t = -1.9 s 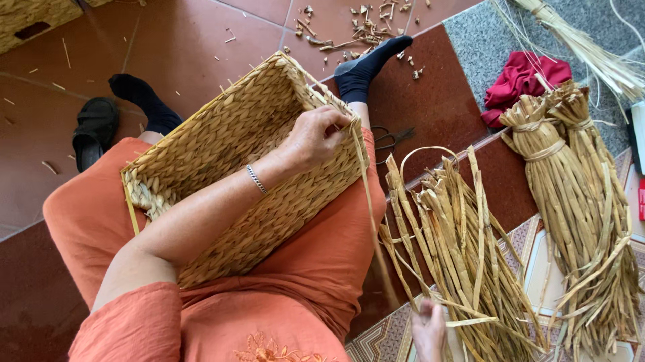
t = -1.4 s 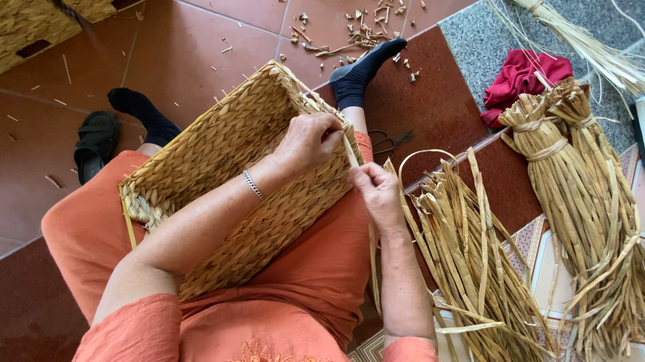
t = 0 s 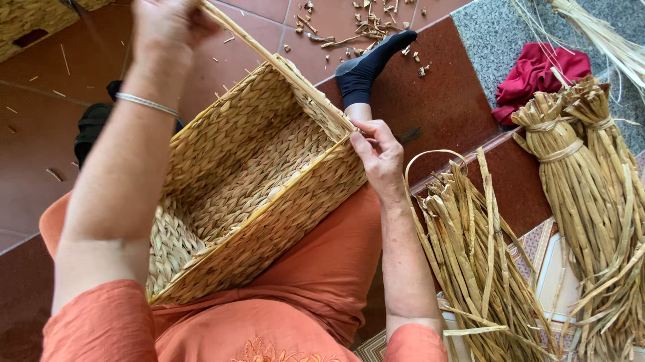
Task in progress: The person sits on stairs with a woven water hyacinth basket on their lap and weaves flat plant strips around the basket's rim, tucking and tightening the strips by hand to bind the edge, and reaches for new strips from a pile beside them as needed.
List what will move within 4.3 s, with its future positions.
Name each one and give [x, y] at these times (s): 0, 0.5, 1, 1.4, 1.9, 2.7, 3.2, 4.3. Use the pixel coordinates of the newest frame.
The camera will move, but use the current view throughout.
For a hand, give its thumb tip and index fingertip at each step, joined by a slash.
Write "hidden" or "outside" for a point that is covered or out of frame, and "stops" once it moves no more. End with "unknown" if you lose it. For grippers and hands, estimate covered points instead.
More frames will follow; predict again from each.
long flat water hyacinth strip: [267, 55] [274, 43] [281, 30] [287, 19] [294, 25] [320, 30] [350, 142] [369, 229]
right hand: [352, 135]/[352, 122] [350, 142]/[353, 123] [347, 135]/[350, 118] [346, 133]/[358, 116] [344, 136]/[354, 132] [344, 144]/[350, 140] [382, 217]/[384, 221] [406, 285]/[416, 267]

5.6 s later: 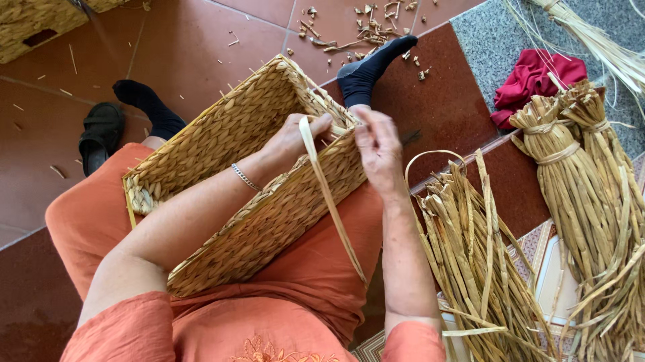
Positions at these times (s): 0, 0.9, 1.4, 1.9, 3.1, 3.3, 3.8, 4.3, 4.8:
long flat water hyacinth strip: [324, 186] [233, 75] [224, 69] [261, 56] [263, 70] [270, 69] [347, 127] [362, 227] [359, 233]
left hand: [336, 112]/[342, 133] [170, 17]/outside [121, 5]/[135, 9] [340, 119]/[336, 105] [346, 127]/[346, 112] [345, 126]/[350, 118] [339, 142]/[341, 134] [339, 142]/[341, 134] [340, 144]/[341, 141]
right hand: [356, 125]/[357, 109] [352, 138]/[355, 114] [349, 138]/[354, 115] [348, 133]/[357, 110] [343, 142]/[352, 137] [349, 144]/[353, 145] [386, 233]/[392, 237] [388, 323]/[391, 325] [372, 235]/[379, 214]

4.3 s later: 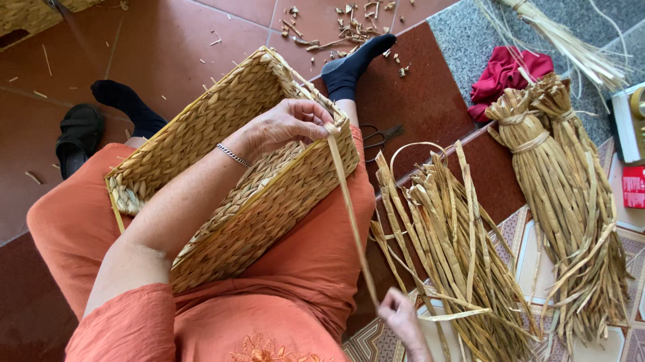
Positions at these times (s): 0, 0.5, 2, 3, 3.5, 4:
long flat water hyacinth strip: [353, 216] [350, 220] [234, 122] [229, 70] [259, 66] [253, 62]
left hand: [328, 134]/[329, 127] [329, 136]/[330, 133] [284, 75]/[293, 88] outside [298, 103]/[305, 112] [320, 130]/[322, 116]
right hand: [381, 308]/[384, 309] [363, 222]/[368, 203] [330, 126]/[339, 108] [328, 140]/[343, 110] stops

